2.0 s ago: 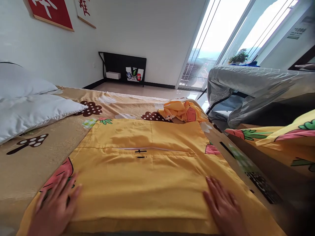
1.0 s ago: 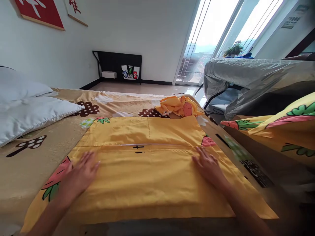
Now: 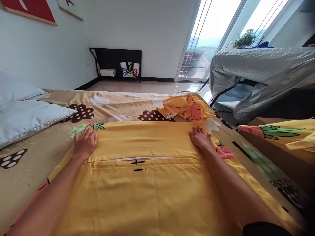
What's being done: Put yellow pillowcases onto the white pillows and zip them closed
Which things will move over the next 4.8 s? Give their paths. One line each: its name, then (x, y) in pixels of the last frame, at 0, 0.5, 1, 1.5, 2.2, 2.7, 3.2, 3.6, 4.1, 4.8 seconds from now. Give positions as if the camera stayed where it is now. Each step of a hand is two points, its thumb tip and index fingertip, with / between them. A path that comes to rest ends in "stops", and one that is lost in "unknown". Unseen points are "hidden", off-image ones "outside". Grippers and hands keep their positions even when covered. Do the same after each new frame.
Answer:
yellow carrot-print pillowcase: (147, 176) (147, 174) (147, 175) (141, 176) (141, 169) (144, 169) (143, 170) (146, 167) (147, 165) (157, 162)
left hand: (100, 135)/(100, 128) (133, 130)/(131, 125) (94, 136)/(91, 130) (117, 152)/(120, 142) (89, 145)/(91, 137) (88, 145)/(90, 137) (136, 150)/(140, 143) (118, 134)/(118, 127) (127, 142)/(129, 136) (149, 159)/(154, 148)
right hand: (190, 131)/(190, 128) (156, 130)/(154, 125) (195, 134)/(196, 129) (169, 155)/(166, 143) (130, 133)/(133, 127) (179, 139)/(181, 132) (151, 148)/(147, 140) (181, 136)/(182, 130) (173, 139)/(174, 133) (150, 173)/(147, 167)

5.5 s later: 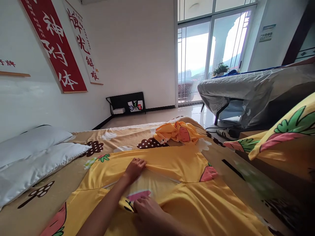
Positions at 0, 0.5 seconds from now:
right hand: (135, 220)/(135, 214) outside

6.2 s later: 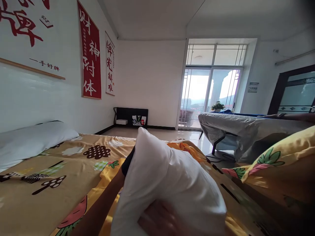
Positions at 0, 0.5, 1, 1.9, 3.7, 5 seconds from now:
yellow carrot-print pillowcase: (101, 197) (101, 197) (101, 197) (101, 197) (101, 197) (131, 218)
white pillow: (170, 187) (171, 193) (171, 196) (173, 193) (173, 193) hidden
left hand: (137, 158)/(143, 152) (131, 156)/(142, 151) (144, 171)/(146, 159) (144, 187)/(155, 177) (148, 198)/(144, 194) (133, 203)/(137, 205)
right hand: (143, 226)/(141, 219) (143, 227)/(140, 223) outside/(137, 232) (166, 186)/(163, 181) unknown

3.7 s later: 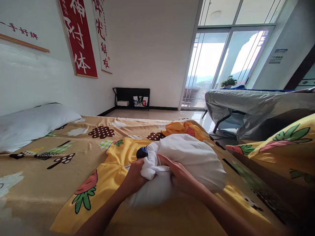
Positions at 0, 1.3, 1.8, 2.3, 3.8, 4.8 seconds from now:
yellow carrot-print pillowcase: (116, 180) (141, 191) (152, 185) (124, 182) (134, 202) (127, 201)
white pillow: (180, 169) hidden hidden (200, 169) (196, 165) (198, 171)
left hand: (155, 174)/(150, 170) (140, 178)/(144, 179) (160, 205)/(160, 198) (141, 181)/(139, 191) (137, 144)/(136, 146) (135, 150)/(139, 145)

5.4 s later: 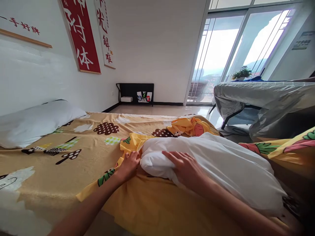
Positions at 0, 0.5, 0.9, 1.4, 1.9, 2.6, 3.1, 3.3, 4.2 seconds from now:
yellow carrot-print pillowcase: (140, 195) (134, 178) (134, 174) (132, 177) (137, 181) (138, 184) (135, 186) (135, 186) (133, 181)
white pillow: (214, 169) (205, 160) (207, 163) (209, 167) (205, 164) (205, 171) (202, 171) (198, 169) (205, 177)
left hand: (136, 165)/(142, 162) (153, 183)/(146, 189) (169, 181)/(163, 187) (163, 180)/(156, 192) (175, 182)/(171, 190) (138, 220)/(141, 213) (146, 226)/(147, 234) (153, 227)/(157, 233) (134, 205)/(138, 191)
right hand: (177, 167)/(162, 154) (163, 157)/(157, 153) unknown

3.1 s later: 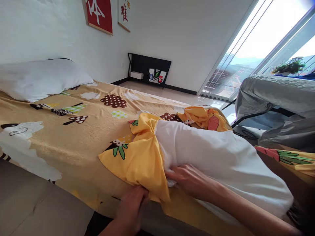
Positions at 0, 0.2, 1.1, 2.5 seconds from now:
white pillow: (219, 164) (214, 161) (221, 170) (222, 169)
left hand: (147, 197)/(148, 203) (154, 199)/(156, 203) (138, 177)/(143, 166) (159, 187)/(162, 186)
right hand: (174, 177)/(168, 179) (165, 172)/(160, 171) (165, 184)/(167, 181) (199, 194)/(178, 182)

